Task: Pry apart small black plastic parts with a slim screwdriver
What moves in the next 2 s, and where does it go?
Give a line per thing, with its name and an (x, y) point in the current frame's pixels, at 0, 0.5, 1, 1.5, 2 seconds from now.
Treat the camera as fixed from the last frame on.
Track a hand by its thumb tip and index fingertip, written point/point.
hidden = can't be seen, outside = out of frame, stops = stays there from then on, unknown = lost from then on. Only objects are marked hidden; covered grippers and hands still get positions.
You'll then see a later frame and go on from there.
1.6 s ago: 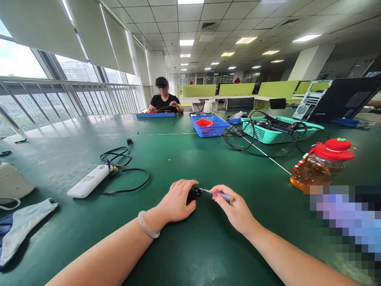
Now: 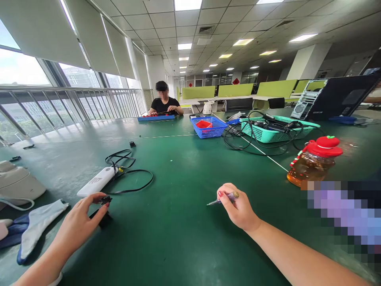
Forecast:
small black insert with metal contacts: (105, 200) (98, 210) hidden hidden hidden
left hand: (108, 202)/(106, 196) (100, 209)/(103, 205) (100, 206)/(102, 209) (97, 202)/(103, 208) (90, 202)/(93, 215)

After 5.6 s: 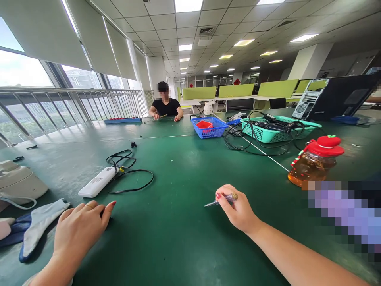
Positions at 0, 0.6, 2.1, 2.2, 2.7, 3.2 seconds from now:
black plastic housing: hidden (102, 215) (104, 220) (104, 219) (105, 222) hidden
left hand: (112, 204)/(103, 218) (112, 206)/(104, 213) (97, 204)/(92, 219) (97, 204)/(93, 218) (104, 205)/(98, 214) unknown

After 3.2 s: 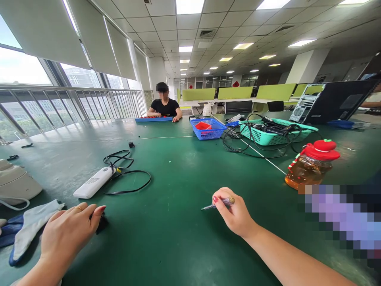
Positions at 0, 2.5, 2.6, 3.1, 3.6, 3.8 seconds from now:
small black insert with metal contacts: hidden hidden (90, 213) (94, 206) hidden hidden

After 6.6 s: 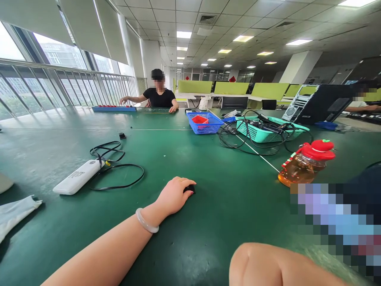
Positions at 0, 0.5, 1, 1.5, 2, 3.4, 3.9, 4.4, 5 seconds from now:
slim screwdriver with clear handle: hidden hidden (261, 234) (208, 214) (209, 208) (204, 214) stops

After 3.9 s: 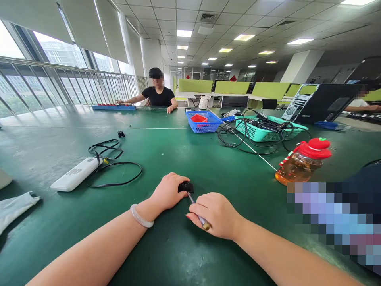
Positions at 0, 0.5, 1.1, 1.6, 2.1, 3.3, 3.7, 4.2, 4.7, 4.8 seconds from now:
slim screwdriver with clear handle: (198, 211) (198, 210) (198, 210) (198, 214) (200, 209) (202, 203) (209, 192) (216, 184) (213, 187) (212, 188)
right hand: (190, 212)/(196, 215) (192, 211)/(195, 214) (191, 210)/(196, 214) (190, 214)/(198, 218) (192, 207)/(198, 213) (195, 199)/(200, 207) (202, 187)/(204, 198) (213, 173)/(214, 187) (204, 178)/(208, 192) (205, 178)/(208, 192)

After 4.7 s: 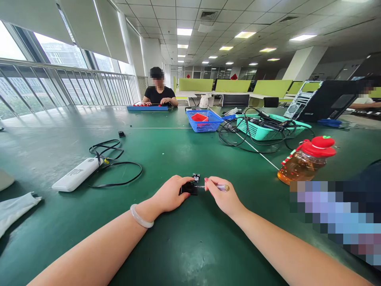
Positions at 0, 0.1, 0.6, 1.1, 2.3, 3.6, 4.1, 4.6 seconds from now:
slim screwdriver with clear handle: (213, 187) (213, 187) (214, 191) (212, 197) (215, 177) (219, 182) (223, 188) (222, 189)
black plastic housing: (189, 188) (189, 188) (189, 188) (190, 191) (189, 189) (185, 189) (188, 193) (142, 208)
small black insert with metal contacts: (196, 177) (196, 177) (196, 177) (196, 177) (196, 177) (182, 180) (186, 184) (150, 189)
left hand: (187, 195)/(195, 180) (188, 195)/(194, 180) (190, 197)/(194, 179) (191, 199)/(196, 180) (178, 181)/(185, 176) (193, 195)/(193, 179) (194, 199)/(195, 194) (147, 211)/(150, 205)
right hand: (204, 178)/(208, 192) (206, 177)/(209, 192) (206, 181)/(210, 199) (204, 188)/(207, 204) (211, 171)/(211, 180) (219, 169)/(216, 186) (218, 175)/(223, 195) (216, 176)/(223, 195)

